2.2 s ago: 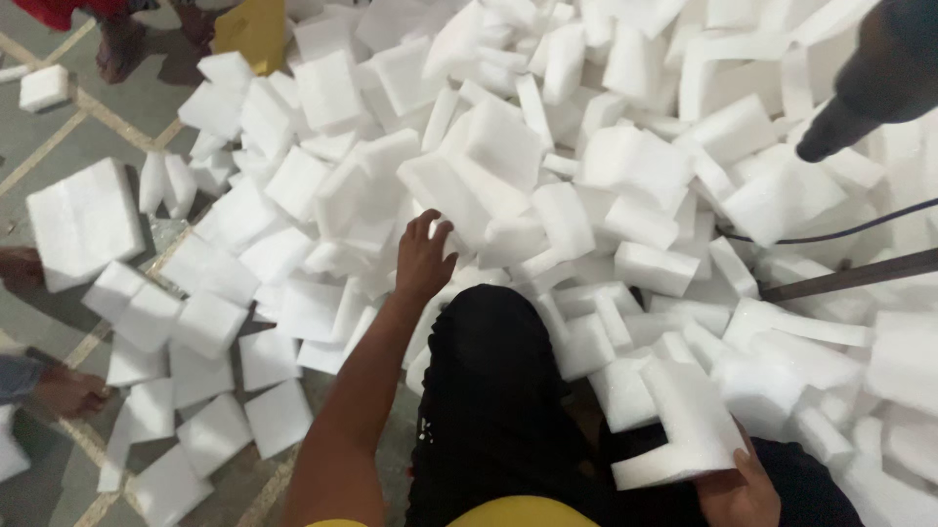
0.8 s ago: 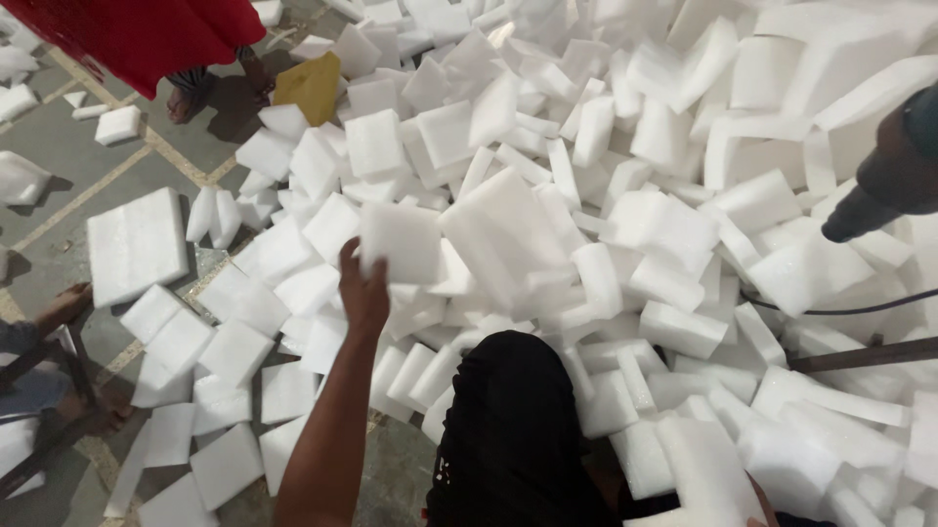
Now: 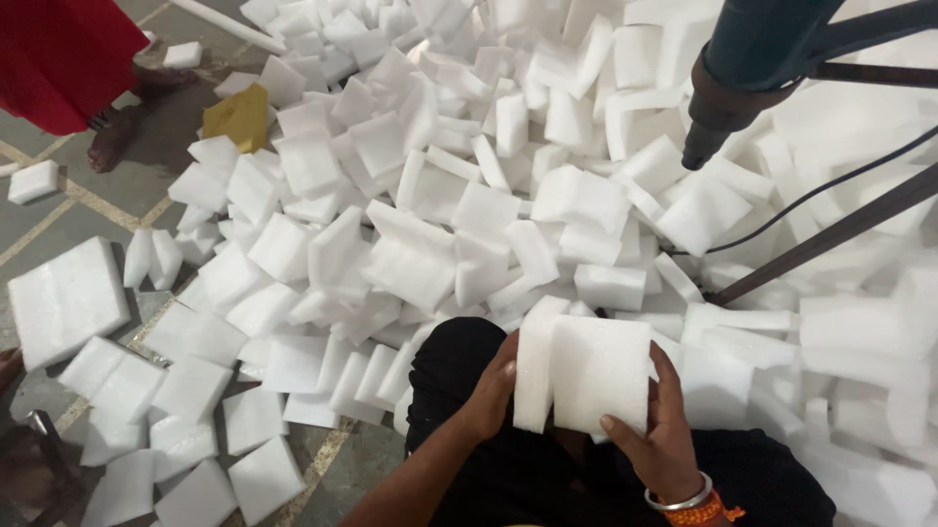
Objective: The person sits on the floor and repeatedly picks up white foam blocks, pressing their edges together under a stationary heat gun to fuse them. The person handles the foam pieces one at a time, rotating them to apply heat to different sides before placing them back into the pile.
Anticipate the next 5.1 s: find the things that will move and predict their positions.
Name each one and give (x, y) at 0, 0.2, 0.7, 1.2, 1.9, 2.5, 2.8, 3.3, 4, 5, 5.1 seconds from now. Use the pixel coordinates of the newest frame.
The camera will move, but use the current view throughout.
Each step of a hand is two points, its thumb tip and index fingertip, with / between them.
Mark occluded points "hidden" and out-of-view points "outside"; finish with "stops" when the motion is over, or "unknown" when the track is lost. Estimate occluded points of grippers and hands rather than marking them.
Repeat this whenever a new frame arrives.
L-shaped white foam piece: (601, 375) (614, 385) (625, 396) (655, 381) (708, 223) (692, 239) (684, 287) (672, 345) (695, 304) (707, 231) (702, 254)
flat white foam square: (535, 363) (552, 374) (563, 373) (595, 351) (641, 205) (640, 230) (630, 283) (613, 329) (633, 287) (654, 222) (650, 245)
left hand: (518, 363)/(537, 323) (562, 409)/(545, 320) (581, 397)/(554, 311) (603, 358)/(587, 298) (635, 187)/(657, 189) (637, 212)/(642, 195) (627, 270)/(628, 242) (632, 379)/(598, 264) (637, 280)/(629, 251) (643, 204)/(639, 177) (638, 231)/(636, 200)
right hand: (606, 418)/(651, 345) (614, 425)/(670, 358) (635, 422)/(678, 366) (680, 388)/(704, 354) (749, 202)/(739, 187) (725, 224)/(744, 199) (703, 278)/(721, 253) (737, 324)/(714, 302) (715, 299)/(735, 272) (726, 216)/(760, 189) (720, 242)/(749, 214)

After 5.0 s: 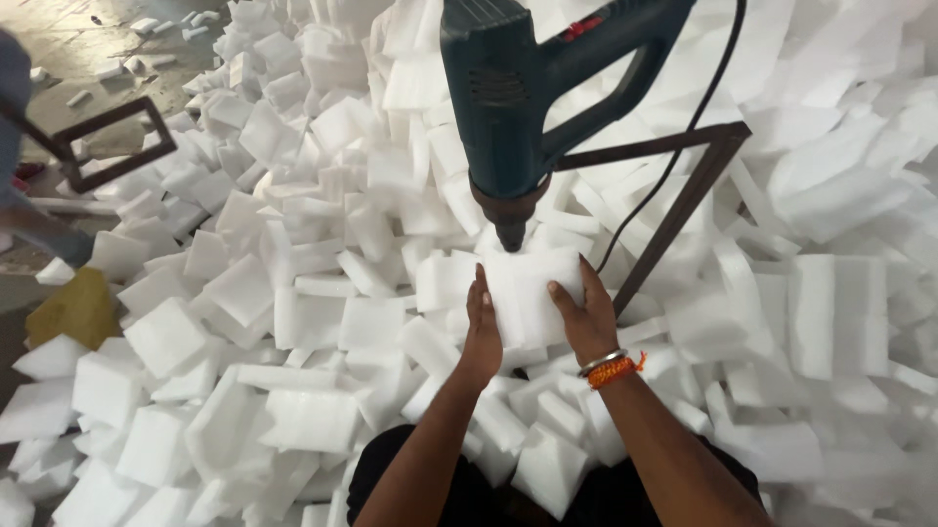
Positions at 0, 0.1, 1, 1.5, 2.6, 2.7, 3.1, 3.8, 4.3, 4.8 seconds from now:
L-shaped white foam piece: (547, 297) (550, 319) (555, 368) (545, 372) (529, 252) (527, 270) (530, 372) (579, 394) (555, 348) (545, 265)
flat white foam square: (503, 303) (507, 325) (502, 386) (500, 334) (525, 225) (529, 240) (530, 331) (521, 377) (497, 328) (488, 256)
left hand: (486, 292)/(480, 265) (492, 316)/(484, 285) (536, 438)/(466, 333) (462, 365)/(468, 324) (469, 218)/(488, 205) (473, 241)/(486, 237) (500, 364)/(473, 333) (497, 434)/(457, 360) (500, 338)/(490, 316) (461, 235)/(489, 234)
right hand: (553, 282)/(571, 251) (557, 306)/(572, 274) (587, 394)/(592, 350) (572, 413)/(579, 360) (542, 264)/(563, 230) (537, 283)/(558, 245) (562, 390)/(560, 348) (603, 385)/(612, 336) (572, 357)/(595, 320) (565, 255)/(589, 232)

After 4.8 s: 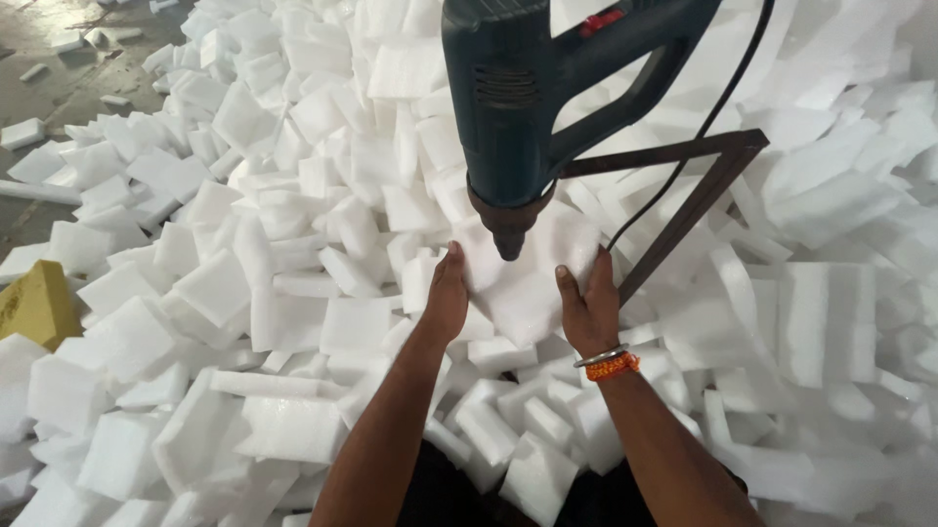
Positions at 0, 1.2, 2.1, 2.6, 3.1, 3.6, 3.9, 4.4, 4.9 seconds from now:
L-shaped white foam piece: (539, 278) (543, 366) (499, 422) outside hidden hidden hidden hidden hidden
flat white foam square: (481, 266) (503, 368) (457, 431) outside hidden hidden hidden hidden hidden
L-shaped white foam piece: (409, 350) (409, 350) (409, 350) (409, 350) (409, 350) (437, 361) (507, 459) (567, 501) (555, 443)
flat white foam square: (356, 325) (356, 325) (356, 325) (356, 325) (356, 325) (356, 325) (356, 325) (356, 325) (459, 422)
left hand: (452, 244)/(482, 243) (499, 352)/(480, 312) (466, 448)/(434, 388) outside (265, 495)/(237, 479) (442, 413)/(417, 374) outside/(465, 467) (365, 317)/(306, 313) (447, 452)/(410, 426)
right hand: (561, 269)/(585, 246) (560, 354)/(574, 316) (518, 393)/(540, 365) (539, 398)/(531, 395) (541, 461)/(543, 445) (566, 469)/(567, 452) (539, 470)/(529, 431) (610, 487)/(595, 471) (577, 481)/(596, 420)

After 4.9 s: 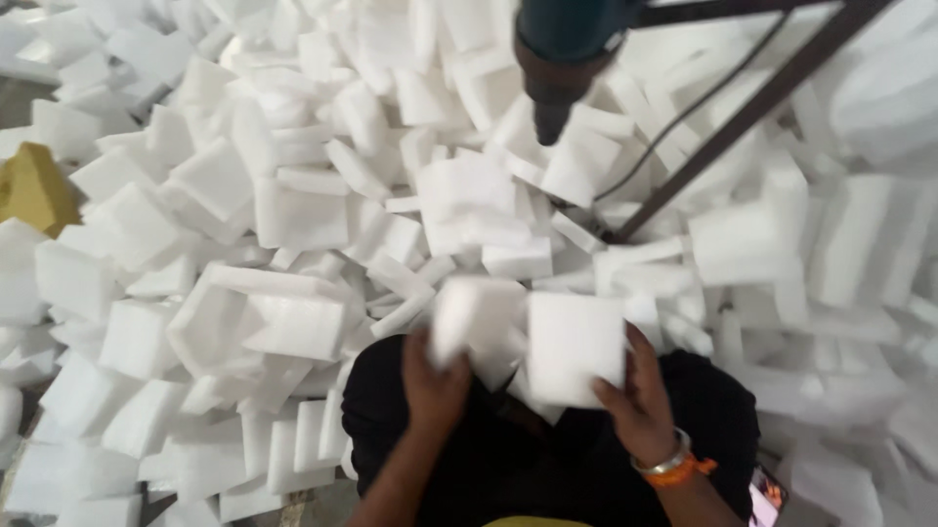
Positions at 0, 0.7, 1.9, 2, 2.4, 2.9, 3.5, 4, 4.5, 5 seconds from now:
L-shaped white foam piece: (575, 348) (612, 382) (590, 149) (590, 128) (580, 145) (585, 251) (596, 308) (602, 284) (583, 140) (594, 130)
flat white foam square: (476, 325) (554, 395) (524, 157) (526, 142) (525, 152) (537, 257) (534, 300) (546, 297) (523, 148) (527, 152)
left hand: (464, 353)/(427, 328) (559, 414)/(523, 332) (502, 139)/(524, 137) (504, 115)/(525, 116) (498, 142)/(525, 132) (512, 239)/(512, 205) (564, 354)/(496, 258) (557, 299)/(512, 249) (509, 146)/(522, 141) (502, 147)/(521, 149)
right hand: (597, 383)/(621, 327) (622, 399)/(643, 339) (617, 134)/(605, 117) (616, 109)/(605, 98) (605, 133)/(601, 114) (597, 238)/(602, 205) (622, 278)/(627, 234) (607, 281)/(639, 234) (597, 132)/(611, 104) (605, 124)/(619, 89)

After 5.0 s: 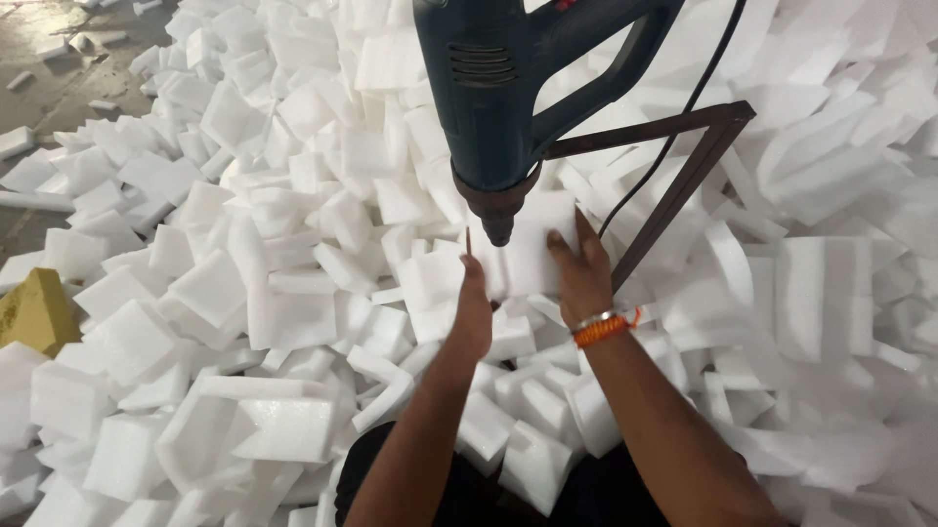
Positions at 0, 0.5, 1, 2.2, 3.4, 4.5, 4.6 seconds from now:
L-shaped white foam piece: (539, 243) (547, 323) (544, 364) (538, 349) (494, 378) hidden hidden
flat white foam square: (485, 261) (496, 335) (494, 373) (476, 322) (436, 367) hidden hidden
left hand: (464, 254)/(485, 251) (503, 350)/(472, 304) (512, 395)/(473, 345) (469, 347)/(454, 318) (430, 380)/(420, 369) (387, 390)/(367, 342) (390, 384)/(368, 337)
right hand: (551, 235)/(562, 203) (561, 322)/(588, 283) (556, 366)/(584, 327) (548, 349)/(576, 315) (518, 385)/(534, 335) (571, 442)/(571, 428) (569, 445)/(572, 430)

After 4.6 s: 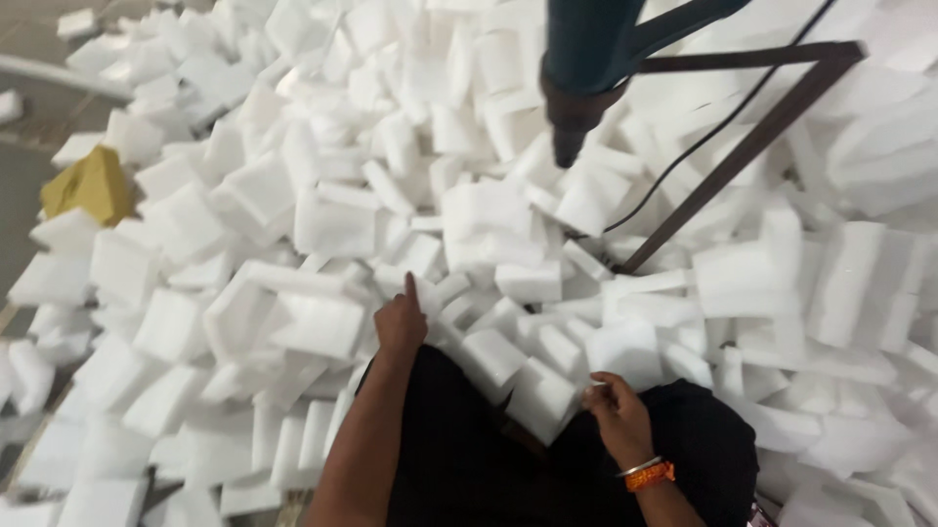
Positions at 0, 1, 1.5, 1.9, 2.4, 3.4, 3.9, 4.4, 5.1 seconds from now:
L-shaped white foam piece: hidden (586, 411) (673, 359) (667, 358) (656, 353) (595, 397) (603, 397) (595, 342) (590, 176)
flat white foam square: (528, 281) (528, 281) (528, 281) (528, 281) (540, 303) (538, 382) (545, 381) (547, 338) (532, 192)
left hand: (427, 315)/(413, 268) (577, 470)/(560, 419) (488, 349)/(456, 314) (521, 299)/(506, 265) (519, 329)/(526, 300) (557, 409)/(533, 336) (561, 394)/(531, 334) (547, 330)/(541, 295) (518, 159)/(531, 148)
right hand: (591, 392)/(594, 381) (634, 442)/(600, 395) (727, 386)/(719, 357) (721, 382)/(704, 356) (701, 378)/(684, 353) (607, 419)/(633, 362) (617, 415)/(646, 360) (621, 338)/(613, 314) (614, 158)/(605, 142)

